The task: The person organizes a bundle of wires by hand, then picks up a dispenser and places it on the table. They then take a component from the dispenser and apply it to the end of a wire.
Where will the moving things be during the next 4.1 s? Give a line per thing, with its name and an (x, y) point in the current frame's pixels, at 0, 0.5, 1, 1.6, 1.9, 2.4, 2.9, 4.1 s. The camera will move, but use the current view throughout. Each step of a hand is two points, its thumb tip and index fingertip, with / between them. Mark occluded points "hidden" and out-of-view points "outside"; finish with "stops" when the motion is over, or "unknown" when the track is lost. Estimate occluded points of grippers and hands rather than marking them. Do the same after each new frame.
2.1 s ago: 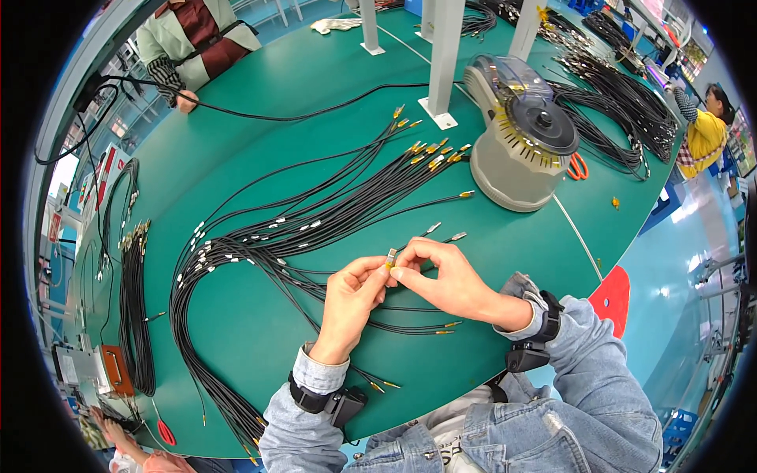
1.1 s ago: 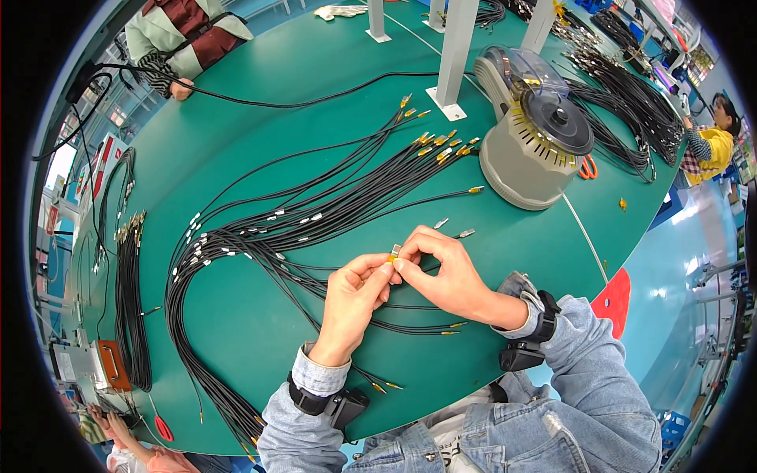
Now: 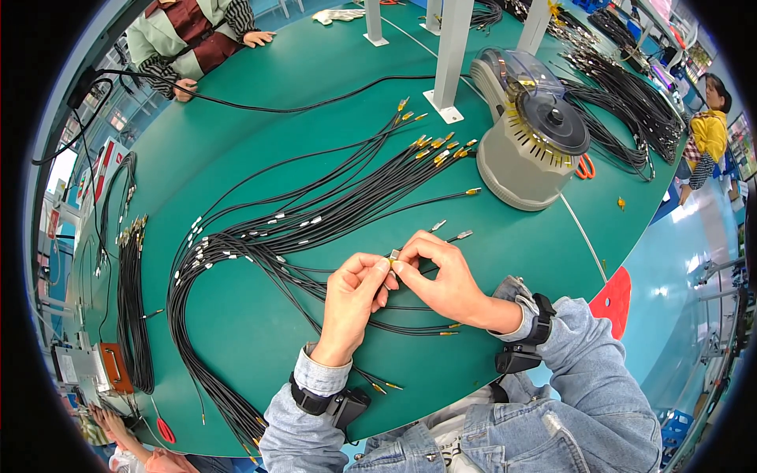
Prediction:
left hand: (384, 263)/(391, 267) (381, 260)/(387, 268) (382, 261)/(388, 267) (389, 264)/(383, 256) (387, 267)/(382, 250) (385, 268)/(382, 255) (385, 264)/(381, 256) (384, 268)/(389, 273)

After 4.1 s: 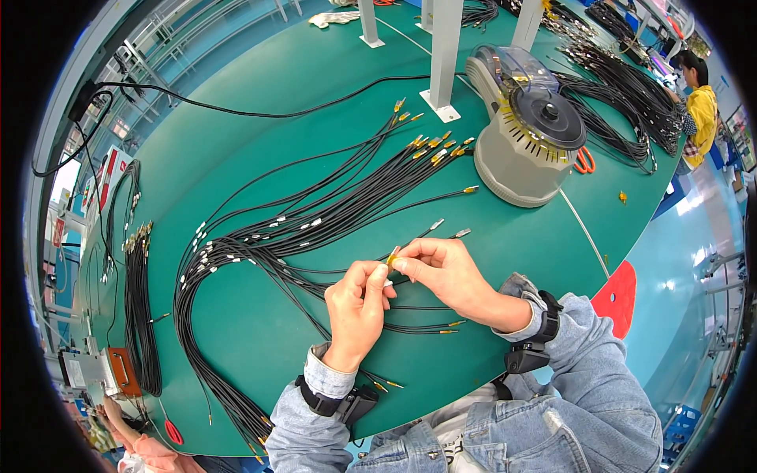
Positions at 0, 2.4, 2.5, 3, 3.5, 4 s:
black cable with metal connector: (394, 253) (391, 250) (391, 250) (390, 253) (387, 276) (391, 278)
small piece of yellow tape: (390, 259) (387, 257) (387, 257) (388, 259) (388, 270) (387, 281)
left hand: (382, 268)/(387, 273) (374, 264)/(385, 273) (374, 265)/(385, 274) (374, 265)/(386, 276) (381, 275)/(389, 291) (373, 292)/(375, 296)
right hand: (397, 262)/(393, 263) (397, 262)/(394, 266) (396, 262)/(393, 266) (390, 262)/(387, 259) (386, 278)/(391, 275) (389, 280)/(390, 268)

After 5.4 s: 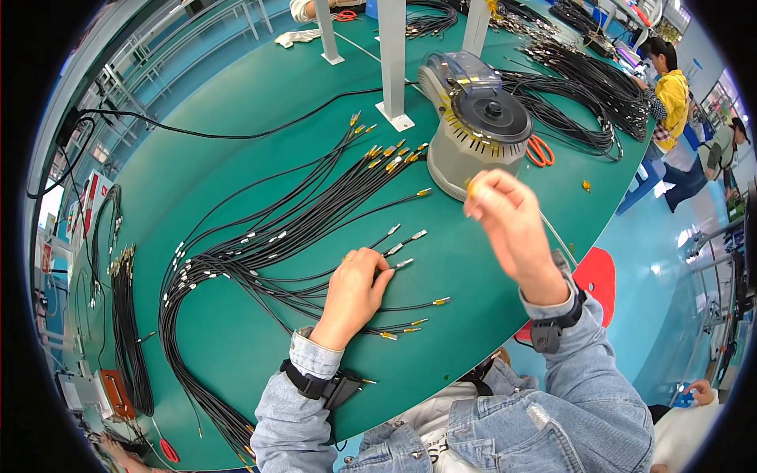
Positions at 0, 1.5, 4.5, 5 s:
small piece of yellow tape: (471, 187) (391, 265) stops
right hand: (477, 191)/(475, 199) (397, 273)/(402, 274) unknown

